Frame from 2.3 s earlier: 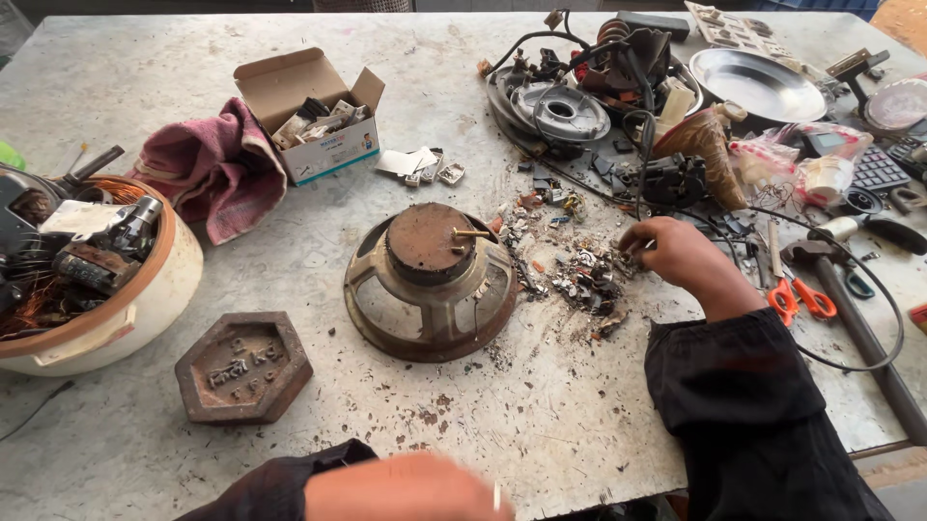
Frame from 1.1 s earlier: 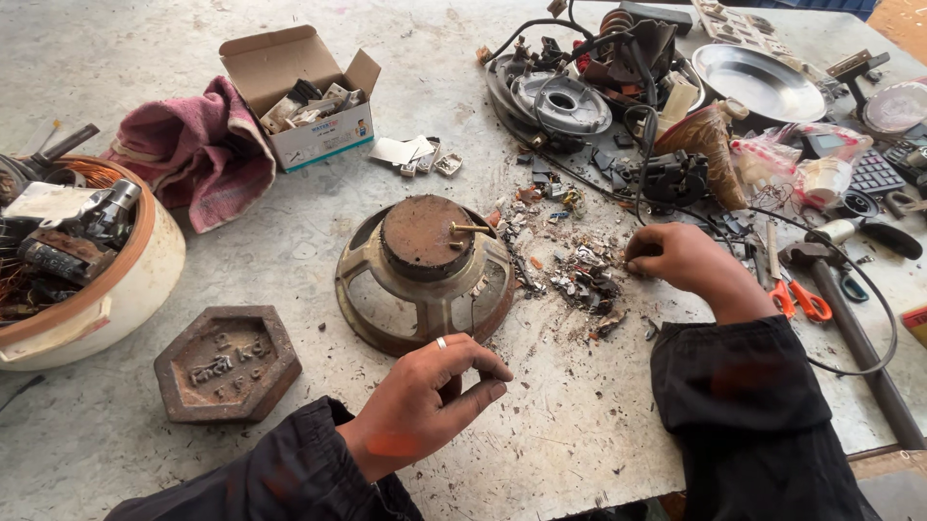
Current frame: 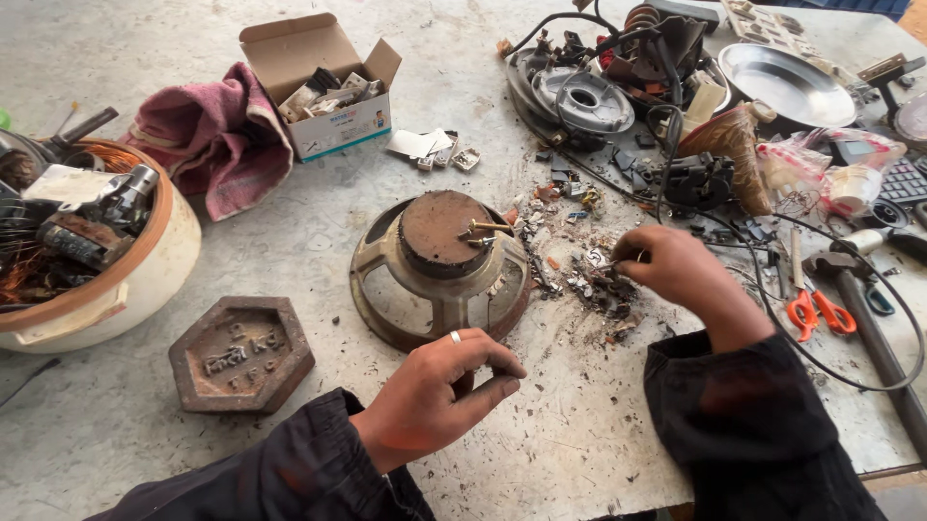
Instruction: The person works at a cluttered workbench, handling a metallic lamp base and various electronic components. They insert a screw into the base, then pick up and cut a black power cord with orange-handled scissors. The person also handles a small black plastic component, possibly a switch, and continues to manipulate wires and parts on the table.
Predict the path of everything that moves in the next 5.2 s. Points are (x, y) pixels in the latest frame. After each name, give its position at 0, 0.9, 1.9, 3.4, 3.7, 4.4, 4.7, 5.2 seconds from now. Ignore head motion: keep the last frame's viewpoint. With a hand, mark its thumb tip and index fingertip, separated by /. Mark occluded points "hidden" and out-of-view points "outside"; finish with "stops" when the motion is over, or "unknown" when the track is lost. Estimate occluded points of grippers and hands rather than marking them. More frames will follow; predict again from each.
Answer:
thin metal pin: hidden (497, 312) (422, 215) hidden hidden hidden hidden hidden
left hand: (512, 391)/(514, 374) (489, 317)/(498, 307) (421, 217)/(407, 207) (1, 193)/(8, 182) unknown
right hand: (618, 268)/(618, 255) (564, 298)/(545, 300) (623, 238)/(623, 222) (624, 216)/(626, 206) (650, 263)/(648, 252) (609, 304)/(599, 290) (611, 286)/(605, 275) (601, 298)/(605, 286)

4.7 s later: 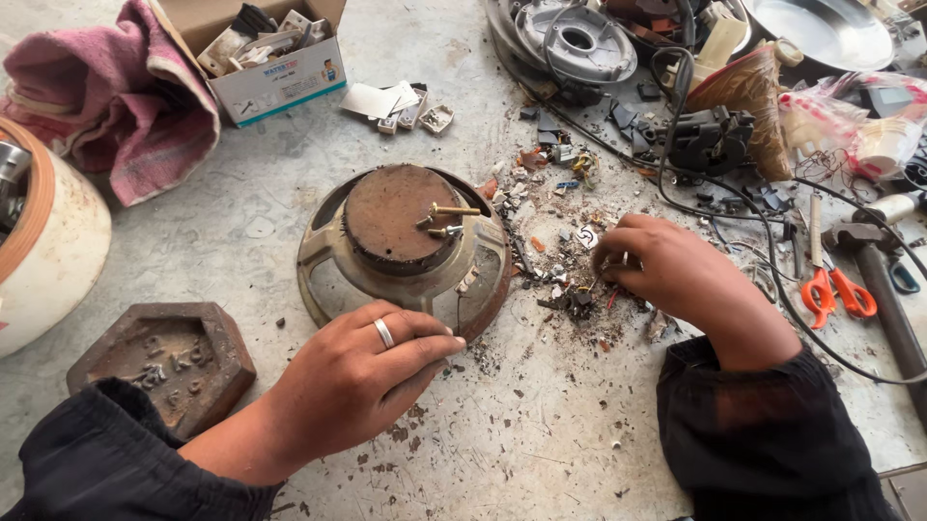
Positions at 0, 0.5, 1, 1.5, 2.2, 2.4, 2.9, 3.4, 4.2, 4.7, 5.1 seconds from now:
left hand: (434, 371)/(452, 346) (438, 368)/(455, 343) (482, 345)/(487, 307) (392, 236)/(387, 224) (454, 322)/(462, 304) (460, 326)/(468, 310) (486, 339)/(490, 313) (412, 259)/(402, 250) (339, 273)/(327, 259) (391, 358)/(337, 315) (368, 353)/(359, 320)
right hand: (610, 273)/(603, 261) (599, 287)/(603, 273) (552, 306)/(548, 278) (571, 246)/(568, 230) (562, 294)/(576, 286) (573, 276)/(581, 266) (555, 304)/(561, 297) (613, 258)/(606, 236) (661, 228)/(663, 211) (658, 232)/(658, 215) (634, 289)/(638, 282)

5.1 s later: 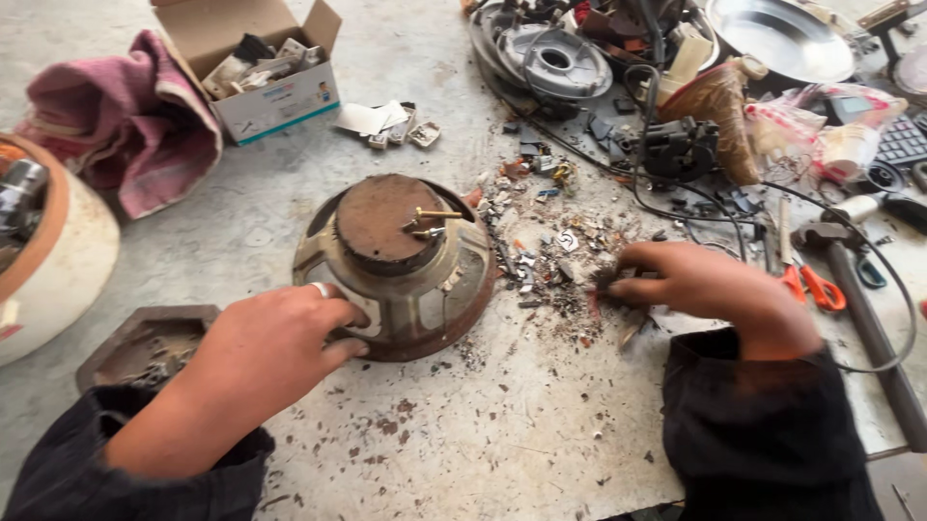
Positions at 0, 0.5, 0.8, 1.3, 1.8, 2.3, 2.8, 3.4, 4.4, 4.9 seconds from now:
bent black plastic piece: (608, 282) (579, 313) (577, 291) (624, 226) hidden hidden hidden hidden (551, 375) (551, 375)
short red wire: (591, 305) (591, 305) (591, 305) (591, 305) (591, 305) (555, 258) (533, 262) (391, 355) (415, 237) hidden
left hand: (361, 351)/(352, 321) (385, 345)/(370, 328) (443, 391)/(424, 385) (450, 414)/(438, 403) (448, 414)/(436, 404) (448, 412)/(437, 402) (454, 385)/(456, 356) (471, 362)/(476, 334) (377, 287)/(371, 270) (415, 385)/(425, 361)
right hand: (615, 289)/(621, 283) (588, 285)/(579, 267) (570, 316)/(559, 275) (637, 225)/(622, 211) (597, 283)/(586, 274) (572, 288)/(580, 273) (573, 292)/(573, 279) (528, 374)/(522, 357) (522, 317)/(514, 288) (612, 426)/(575, 383)

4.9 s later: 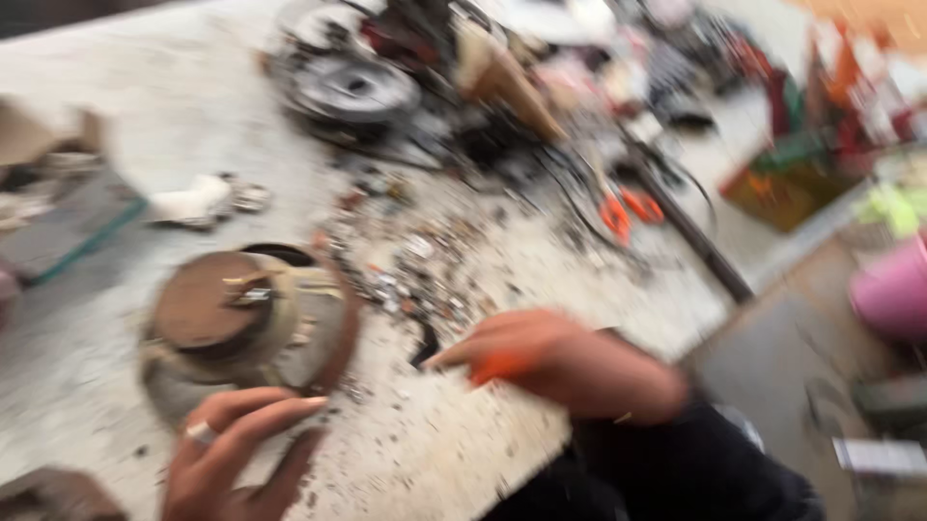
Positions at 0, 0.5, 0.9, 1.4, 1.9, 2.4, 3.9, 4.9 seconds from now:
left hand: (315, 430)/(309, 404) (334, 463)/(337, 436) (336, 455)/(337, 432) (241, 366)/(185, 315) (226, 362)/(184, 305) (230, 365)/(192, 311) (282, 401)/(278, 348) (259, 367)/(242, 331)
right hand: (502, 385)/(454, 363) (766, 412)/(769, 377) (523, 211)/(517, 204) (521, 214)/(510, 200) (481, 249)/(467, 237) (466, 246)/(457, 233) (528, 175)/(539, 155) (309, 327)/(293, 308)

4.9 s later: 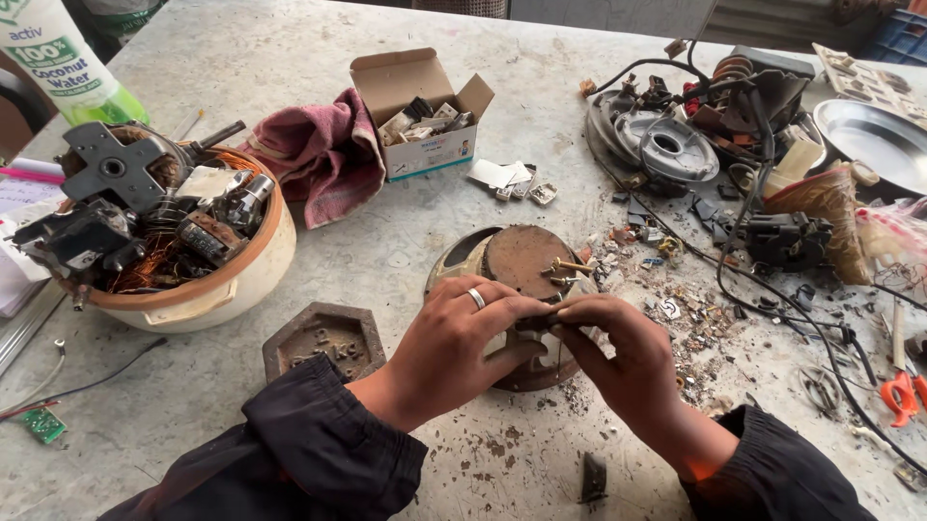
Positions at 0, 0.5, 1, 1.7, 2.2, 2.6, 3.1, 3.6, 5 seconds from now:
silver ribbed metal disc: (668, 148) (668, 148) (668, 148) (668, 148) (668, 148) (668, 148) (689, 163) (727, 166) (728, 239)
black power cord: (818, 326) (818, 326) (818, 326) outside (820, 448) (695, 452) (639, 374) (672, 383) (663, 404)
silver bolt: (550, 317) (517, 297) (509, 300) stops
left hand: (529, 346)/(537, 312) (506, 300)/(497, 255) (477, 300)/(474, 259) (480, 302)/(481, 265) (578, 363)/(605, 340) (592, 398)/(605, 349) (578, 408)/(599, 386) (594, 425)/(623, 388) (615, 436)/(639, 407)
right hand: (562, 333)/(566, 313) (729, 275)/(741, 256) (838, 334)/(826, 315) outside/(925, 267) (672, 443)/(665, 427) (678, 219)/(678, 210) (670, 189)/(702, 162) (815, 124)/(822, 114) (701, 292)/(727, 241)

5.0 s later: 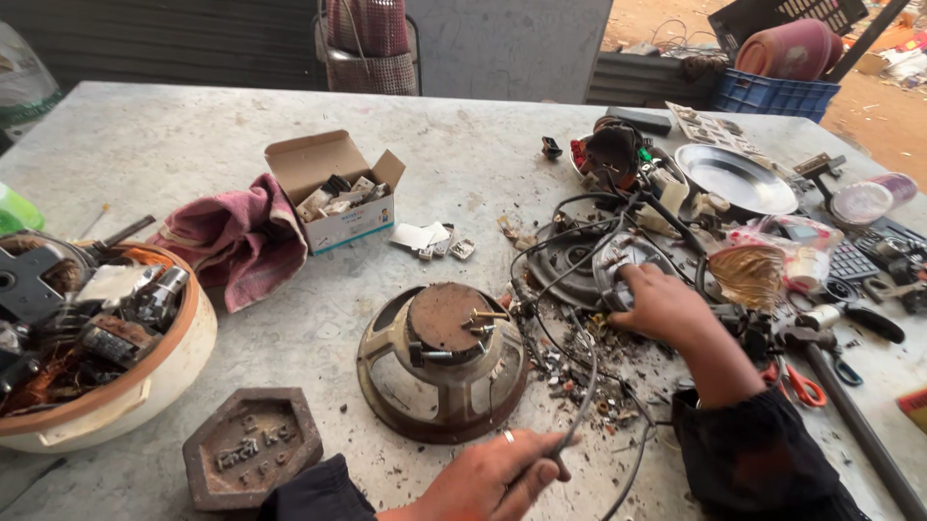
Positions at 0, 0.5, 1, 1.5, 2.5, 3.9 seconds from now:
silver ribbed metal disc: (626, 269) (787, 231) (437, 180) stops
grey metal disc with posts: (577, 263) (577, 263) (577, 263) (577, 263) (680, 255) (452, 161)
black power cord: (574, 427) (571, 403) (567, 381) (564, 363) (517, 361) (613, 404)
left hand: (553, 467)/(571, 435) (555, 445)/(572, 418) (565, 442)/(576, 424) (561, 435)/(570, 426) (508, 409)/(517, 410) (578, 466)/(588, 450)
right hand: (615, 319)/(627, 270) (860, 206)/(848, 198) (455, 167)/(457, 159) (557, 221)/(554, 214) (747, 232)/(730, 203) (543, 194)/(540, 163)

